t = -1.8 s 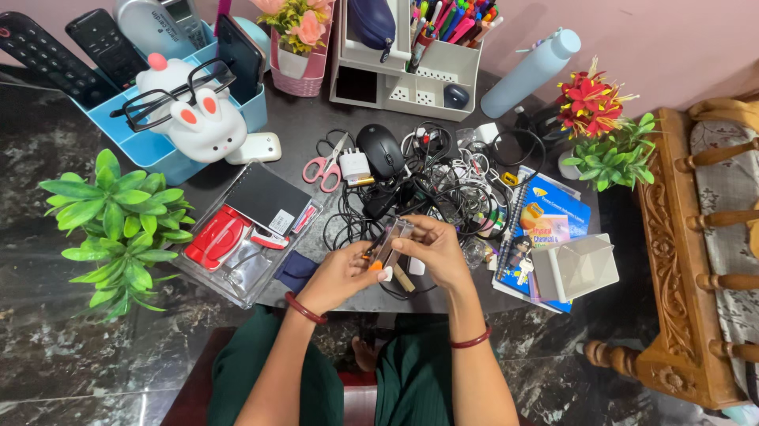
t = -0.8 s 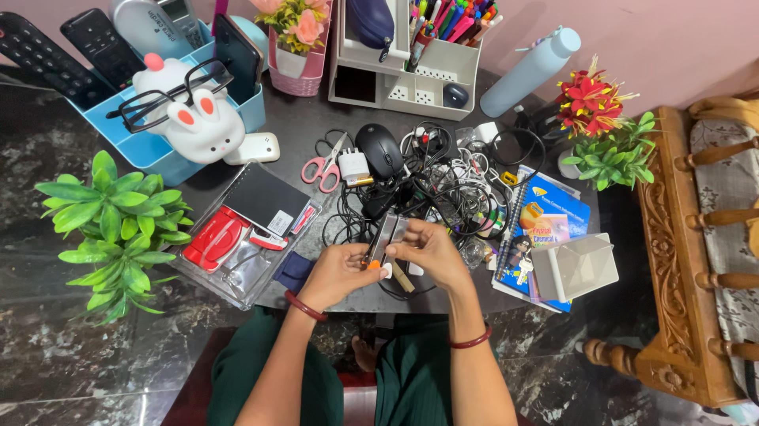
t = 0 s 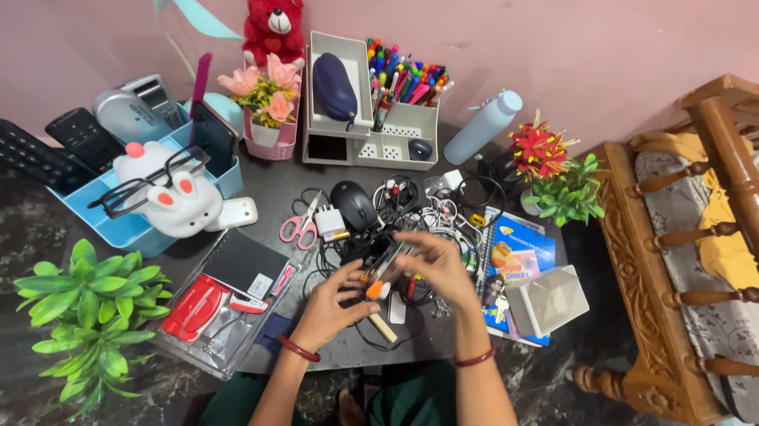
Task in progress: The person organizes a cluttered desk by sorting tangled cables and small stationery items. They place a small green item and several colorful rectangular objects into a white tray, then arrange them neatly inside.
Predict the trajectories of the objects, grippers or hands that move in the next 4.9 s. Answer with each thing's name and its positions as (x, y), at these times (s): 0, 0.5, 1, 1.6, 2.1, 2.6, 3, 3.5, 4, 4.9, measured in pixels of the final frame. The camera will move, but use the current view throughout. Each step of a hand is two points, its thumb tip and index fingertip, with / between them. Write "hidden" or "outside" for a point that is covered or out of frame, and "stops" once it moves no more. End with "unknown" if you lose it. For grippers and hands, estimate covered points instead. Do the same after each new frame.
small clear case with orange piece: (389, 265) (425, 110) (405, 111) (402, 112) (402, 112) (405, 117) stops
left hand: (375, 307)/(361, 263) (386, 248)/(375, 233) (385, 246)/(377, 232) (387, 245)/(378, 232) (385, 246)/(377, 233) (383, 245)/(376, 233) (383, 245)/(377, 233) (382, 244)/(376, 234) (383, 243)/(376, 233) (361, 250)/(357, 246)
right hand: (400, 262)/(397, 238) (431, 110)/(439, 90) (410, 113)/(414, 96) (399, 119)/(403, 98) (408, 128)/(406, 97) (414, 126)/(424, 106) (412, 121)/(419, 107) (403, 128)/(412, 105) (400, 125)/(412, 107) (418, 253)/(421, 230)

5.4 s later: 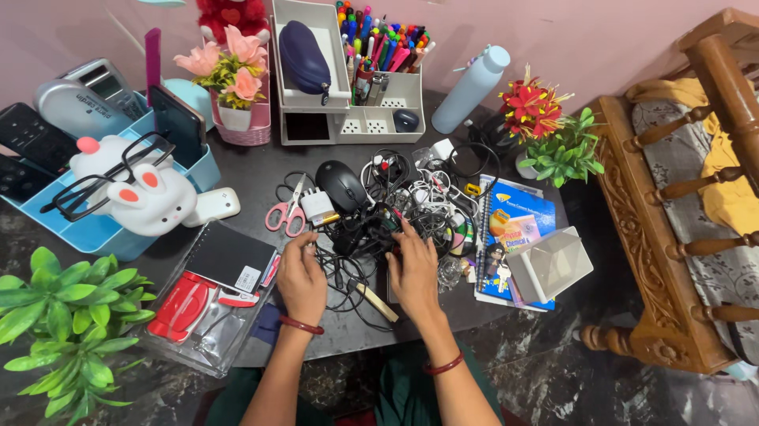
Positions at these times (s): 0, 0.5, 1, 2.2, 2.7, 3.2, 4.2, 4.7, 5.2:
cream rectangular stick: (377, 303) (377, 303) (377, 303) (377, 303) (377, 303) (388, 321) (340, 253) (376, 243) (369, 198)
flat silver rectangular plate: (394, 287) (394, 287) (394, 287) (394, 287) (400, 291) (407, 295) (365, 231) (368, 224) (371, 236)
left hand: (308, 249)/(309, 237) (344, 251)/(340, 241) (364, 260)/(367, 249) (396, 290)/(393, 249) (374, 277)/(365, 261) (379, 316)/(378, 314) (334, 248)/(343, 242) (355, 228)/(359, 238) (362, 220)/(358, 195)
right hand: (390, 254)/(396, 236) (392, 253)/(398, 242) (379, 273)/(378, 253) (428, 268)/(439, 259) (382, 297)/(404, 285) (423, 290)/(421, 297) (380, 240)/(372, 235) (404, 236)/(399, 222) (402, 213)/(395, 205)

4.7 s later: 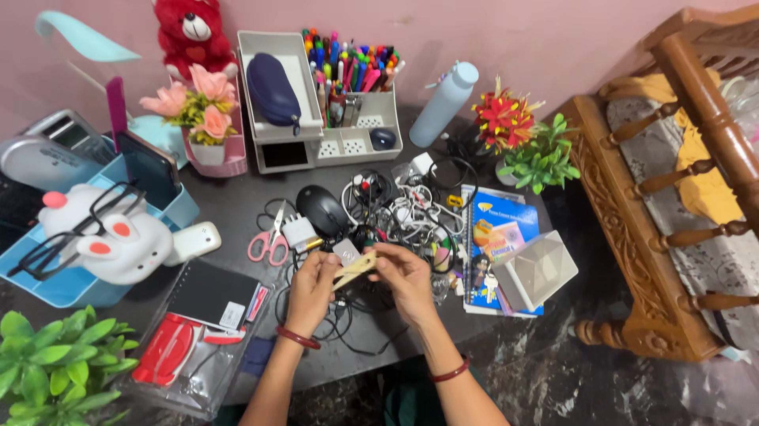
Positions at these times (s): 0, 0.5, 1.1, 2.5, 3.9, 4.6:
cream rectangular stick: (355, 270) (338, 222) (352, 218) (358, 112) (361, 109) (358, 116)
left hand: (333, 257)/(339, 266) (337, 249)/(333, 224) (343, 253)/(336, 225) (348, 252)/(335, 232) (350, 253)/(335, 233) (340, 253)/(330, 232)
right hand: (381, 260)/(377, 246) (378, 237)/(371, 229) (380, 229)/(378, 207) (366, 117)/(371, 97) (365, 109)/(367, 96) (399, 128)/(393, 111)

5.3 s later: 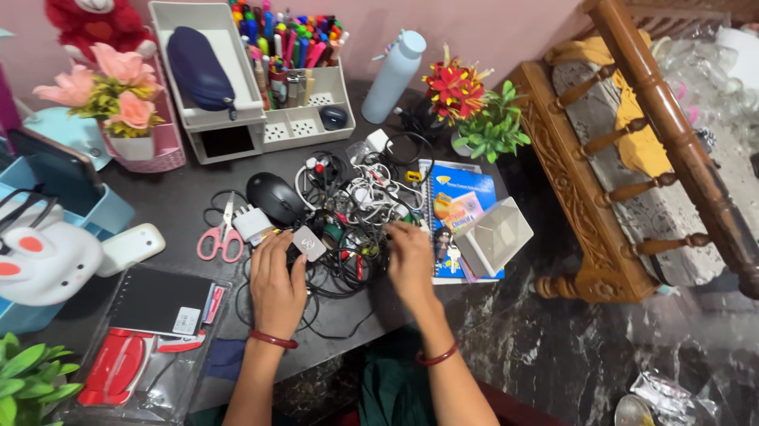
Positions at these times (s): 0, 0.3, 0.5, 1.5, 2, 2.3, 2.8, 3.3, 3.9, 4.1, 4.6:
small green jar: (407, 220) (407, 220) (407, 220) (428, 216) (351, 267) (289, 255) (180, 253) (192, 252) (179, 259) stops
small black spiral notepad: (161, 302) (161, 302) (161, 302) (161, 302) (161, 302) (161, 302) (140, 310) (150, 309) stops
left hand: (301, 257)/(290, 235) (308, 261)/(301, 243) (311, 263)/(305, 243) (317, 262)/(313, 247) (351, 281)/(337, 254) (300, 260)/(281, 239) (186, 263)/(170, 237) (206, 254)/(175, 242) (300, 260)/(281, 242) (305, 262)/(283, 240) (311, 263)/(292, 242)
right hand: (395, 245)/(388, 224) (354, 281)/(339, 247) (352, 277)/(337, 250) (422, 227)/(431, 200) (357, 269)/(357, 253) (331, 267)/(328, 251) (314, 271)/(313, 259) (319, 270)/(318, 258) (365, 239)/(382, 216) (354, 246)/(382, 209) (418, 223)/(422, 206)

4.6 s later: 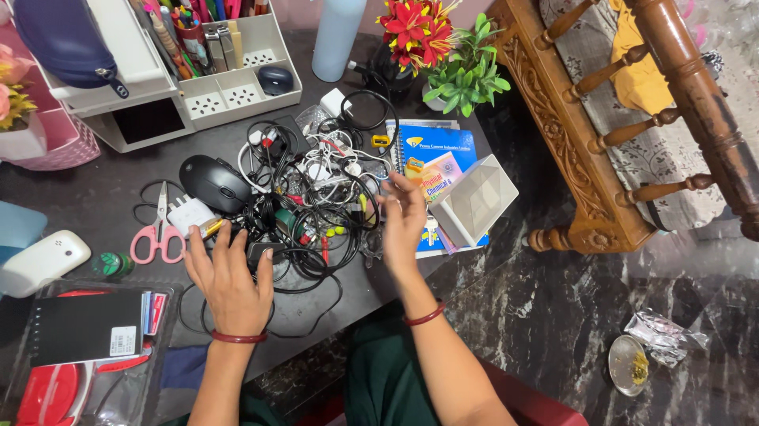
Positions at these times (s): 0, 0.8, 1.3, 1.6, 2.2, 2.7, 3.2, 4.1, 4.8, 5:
tangled bunch of cables: (308, 204) (308, 204) (308, 204) (308, 204) (308, 204) (313, 213) (309, 211) (332, 214) (321, 204) (321, 204)
left hand: (268, 254)/(242, 232) (275, 256)/(258, 235) (276, 256)/(261, 236) (275, 256)/(259, 236) (296, 265)/(276, 241) (272, 266)/(274, 255) (213, 255)/(211, 247) (184, 258)/(180, 246) (203, 289)/(213, 258) (211, 291)/(218, 276)
right hand: (389, 195)/(392, 175) (379, 213)/(368, 202) (380, 198)/(379, 192) (367, 208)/(361, 200) (330, 234)/(345, 187) (320, 291)/(296, 230) (326, 273)/(303, 218) (410, 204)/(422, 187) (286, 276)/(269, 262) (277, 276)/(257, 255)

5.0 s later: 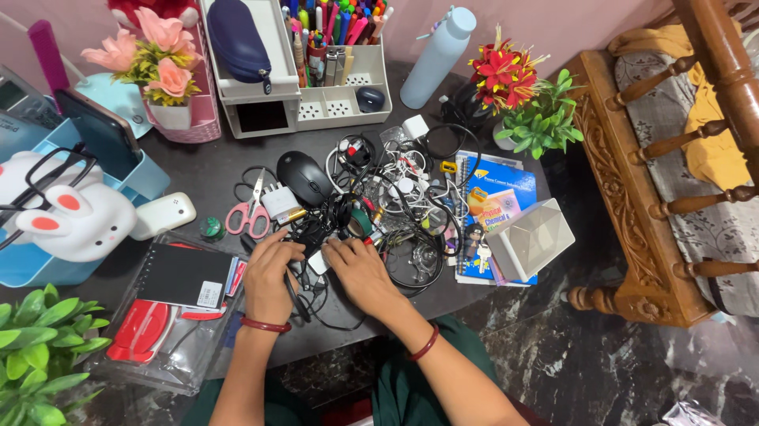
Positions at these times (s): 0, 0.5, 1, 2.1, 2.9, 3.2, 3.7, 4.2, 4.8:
flat silver rectangular plate: (319, 262) (342, 237) (301, 244) (163, 282) (177, 282) stops
gold battery: (293, 215) (293, 215) (293, 215) (293, 215) (293, 215) (293, 215) (303, 217) (304, 226) (288, 235)
left hand: (286, 268)/(296, 256) (317, 254)/(300, 226) (290, 246)/(285, 224) (230, 269)/(229, 254) (288, 269)/(286, 248) (295, 269)/(297, 248) (311, 237)/(308, 216) (308, 232)/(302, 227) (294, 247)/(279, 225)
right hand: (340, 268)/(327, 246) (342, 255)/(344, 236) (333, 260)/(332, 227) (285, 311)/(261, 279) (359, 259)/(348, 258) (387, 236)/(369, 234) (361, 253)/(348, 254) (369, 241)/(358, 230) (336, 229)/(339, 219)

